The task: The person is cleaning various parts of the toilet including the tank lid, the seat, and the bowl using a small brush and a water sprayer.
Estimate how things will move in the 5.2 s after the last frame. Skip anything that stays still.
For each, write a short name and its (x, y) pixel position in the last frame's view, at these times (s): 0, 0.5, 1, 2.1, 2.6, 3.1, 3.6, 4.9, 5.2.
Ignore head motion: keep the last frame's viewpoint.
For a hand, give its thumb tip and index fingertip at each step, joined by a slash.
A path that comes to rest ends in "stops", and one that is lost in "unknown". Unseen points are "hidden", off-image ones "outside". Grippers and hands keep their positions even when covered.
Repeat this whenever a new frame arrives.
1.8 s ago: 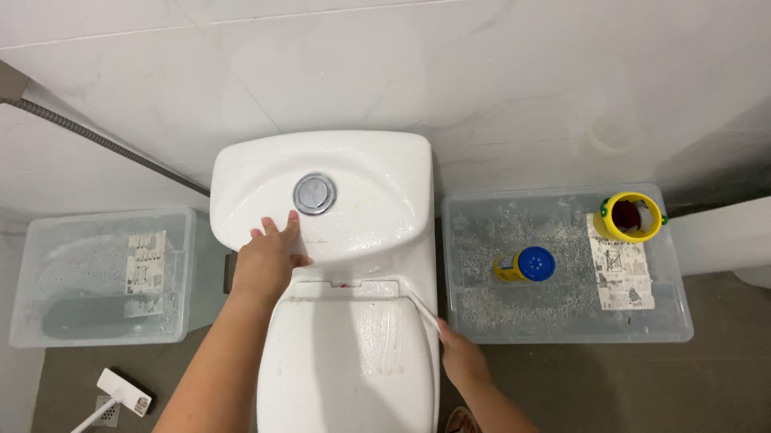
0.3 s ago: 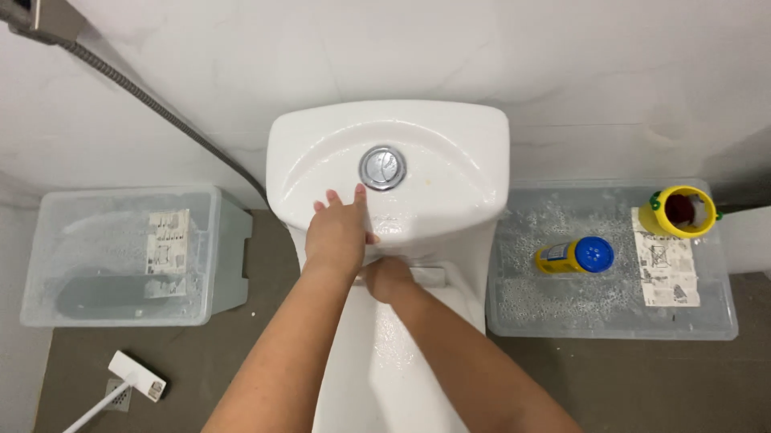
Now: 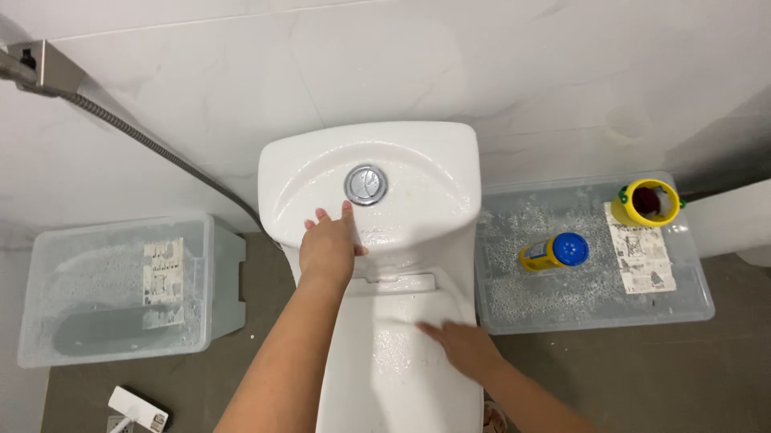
small white scrub brush: (399, 322) (419, 282) (404, 284) (454, 255) (454, 265) (483, 261) (469, 317) (445, 384) (398, 408)
left hand: (357, 253)/(343, 201) (357, 252)/(338, 202) (353, 253)/(337, 201) (345, 263)/(307, 208) (348, 264)/(314, 208) (361, 258)/(328, 205) (371, 251)/(336, 196) (338, 243)/(347, 207) (337, 239)/(350, 204)
right hand: (448, 340)/(421, 321) (454, 295)/(438, 283) (433, 293)/(419, 287) (459, 273)/(454, 267) (458, 285)/(458, 276) (502, 294)/(500, 273) (496, 348)/(487, 328) (438, 419)/(450, 401) outside/(407, 425)

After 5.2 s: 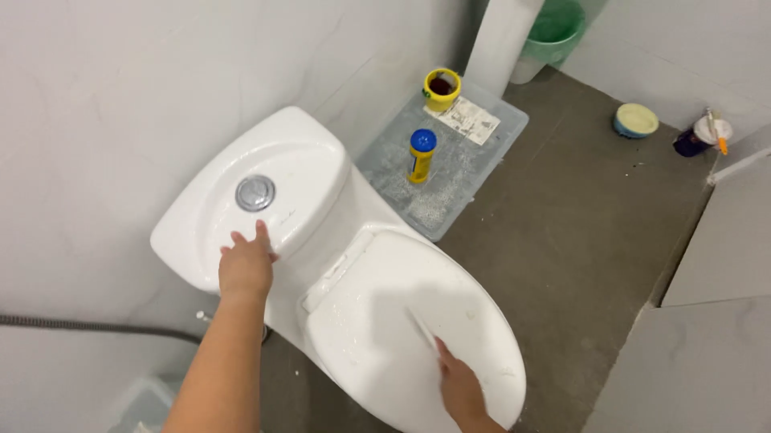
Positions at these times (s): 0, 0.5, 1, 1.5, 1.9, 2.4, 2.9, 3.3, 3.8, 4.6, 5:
small white scrub brush: (422, 328) (381, 261) (455, 294) (448, 314) (433, 324) (381, 298) (327, 318) (358, 348) (412, 369) (509, 349) (496, 371)
white oval toilet seat lid: (412, 334) (412, 334) (412, 334) (412, 334) (412, 334) (412, 334) (412, 334) (412, 334) (412, 334) (412, 334) (398, 327)
left hand: (271, 253)/(258, 222) (272, 253)/(265, 213) (273, 255)/(268, 211) (272, 251)/(275, 208) (275, 248)/(279, 209) (276, 248)/(280, 208) (277, 250)/(282, 208) (279, 248)/(281, 206) (275, 245)/(278, 206) (268, 253)/(264, 219) (345, 382)/(335, 396)
right hand: (441, 357)/(437, 333) (393, 299)/(394, 267) (441, 325)/(458, 309) (433, 350)/(453, 334) (433, 360)/(447, 337) (369, 336)/(390, 317) (327, 370)/(340, 337) (361, 402)/(382, 378) (403, 419)/(419, 391) (500, 388)/(512, 365) (490, 421)/(503, 394)

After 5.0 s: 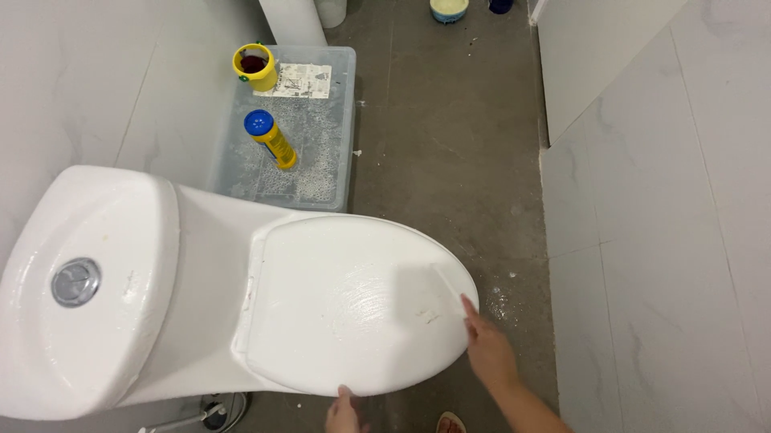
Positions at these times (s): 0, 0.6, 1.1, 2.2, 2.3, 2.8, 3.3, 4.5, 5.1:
small white scrub brush: (448, 284) (444, 312) (445, 290) (212, 281) (168, 333) (89, 258) (175, 330) (288, 262) (124, 295)
white oval toilet seat lid: (359, 306) (360, 304) (363, 305) (254, 285) (243, 280) (199, 285) (158, 282) stops
left hand: (341, 386)/(342, 404) (335, 398)/(369, 380) (325, 399)/(369, 395) (219, 397)/(257, 393) (208, 393)/(247, 393) (152, 400)/(207, 396) (5, 415)/(45, 407) outside outside
right hand: (467, 327)/(464, 298) (469, 358)/(464, 320) (492, 350)/(470, 303) (322, 325)/(263, 280) (295, 350)/(225, 312) (136, 317)/(105, 275) (187, 371)/(197, 329) (293, 292)/(296, 266) (134, 340)/(137, 304)

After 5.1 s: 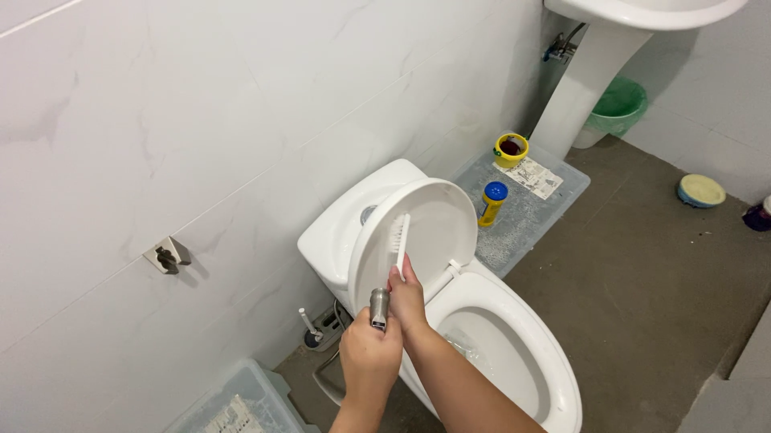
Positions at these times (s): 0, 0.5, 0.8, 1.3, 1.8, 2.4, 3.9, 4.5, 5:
small white scrub brush: (400, 244) (454, 276) (432, 304) (396, 289) (383, 263) (413, 224) (369, 267) (395, 214) (375, 235)
metal bidet sprayer: (379, 312) (351, 344) (347, 335) (301, 305) (310, 312) (129, 262) (118, 247) stops
left hand: (391, 315)/(383, 329) (364, 346)/(358, 349) (362, 332)/(355, 331) (317, 303)/(318, 313) (330, 311)/(326, 310) (154, 247)/(156, 253) (272, 236)/(261, 227) (370, 239)/(365, 217) (367, 237)/(366, 210)
right hand: (392, 270)/(396, 252) (441, 293)/(456, 282) (410, 326)/(427, 316) (385, 314)/(392, 302) (371, 294)/(386, 275) (394, 251)/(409, 233) (359, 303)/(363, 281) (398, 253)/(410, 233) (378, 271)/(390, 253)

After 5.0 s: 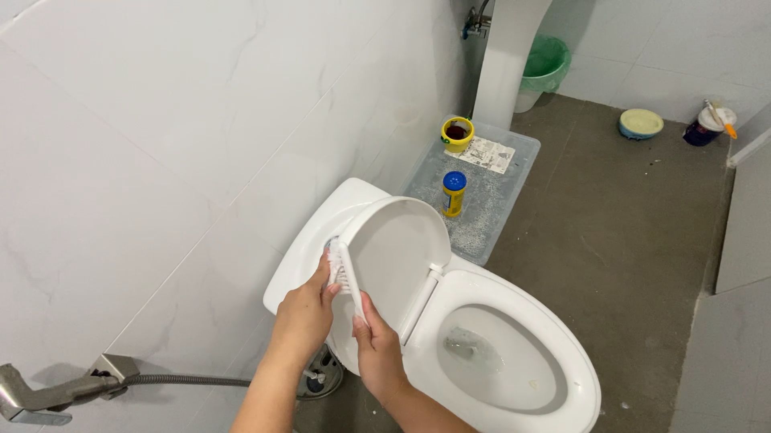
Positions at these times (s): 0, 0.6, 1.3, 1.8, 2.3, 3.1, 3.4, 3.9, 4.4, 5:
small white scrub brush: (346, 274) (364, 374) hidden hidden (404, 273) (425, 233) (448, 278) (466, 290) (441, 326) (413, 341)
left hand: (336, 284)/(327, 253) (352, 242)/(358, 220) (352, 242)/(350, 220) (350, 246)/(345, 225) (352, 249)/(348, 224) (353, 249)/(347, 227) (352, 247)/(344, 230) (355, 246)/(346, 228) (356, 244)/(345, 231) (347, 243)/(341, 227)
right hand: (360, 313)/(368, 288) (341, 386)/(347, 358) unknown

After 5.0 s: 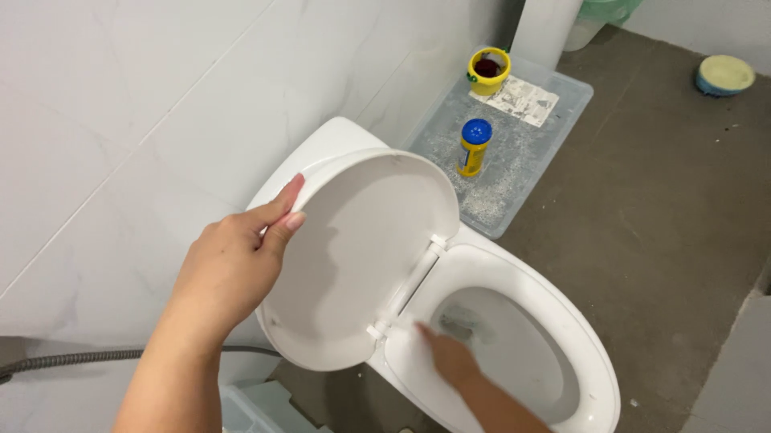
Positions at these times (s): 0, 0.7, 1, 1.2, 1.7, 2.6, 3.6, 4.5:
small white scrub brush: (404, 320) (430, 354) (397, 391) (385, 376) (395, 378) (409, 384) (564, 429) outside
white oval toilet seat lid: (357, 257) (348, 274) (338, 287) (337, 282) (341, 283) (346, 279) (348, 263) (340, 268)
left hand: (299, 217)/(296, 191) (300, 217)/(302, 189) (298, 227)/(308, 195) (301, 221)/(312, 190) (299, 220)/(310, 186) (286, 214)/(291, 181) (264, 209)/(262, 184) (256, 212)/(250, 191)
right hand: (437, 341)/(423, 316) (447, 399)/(447, 370) outside/(407, 411) (392, 420)/(393, 390) (398, 424)/(402, 392) outside/(415, 402) outside outside

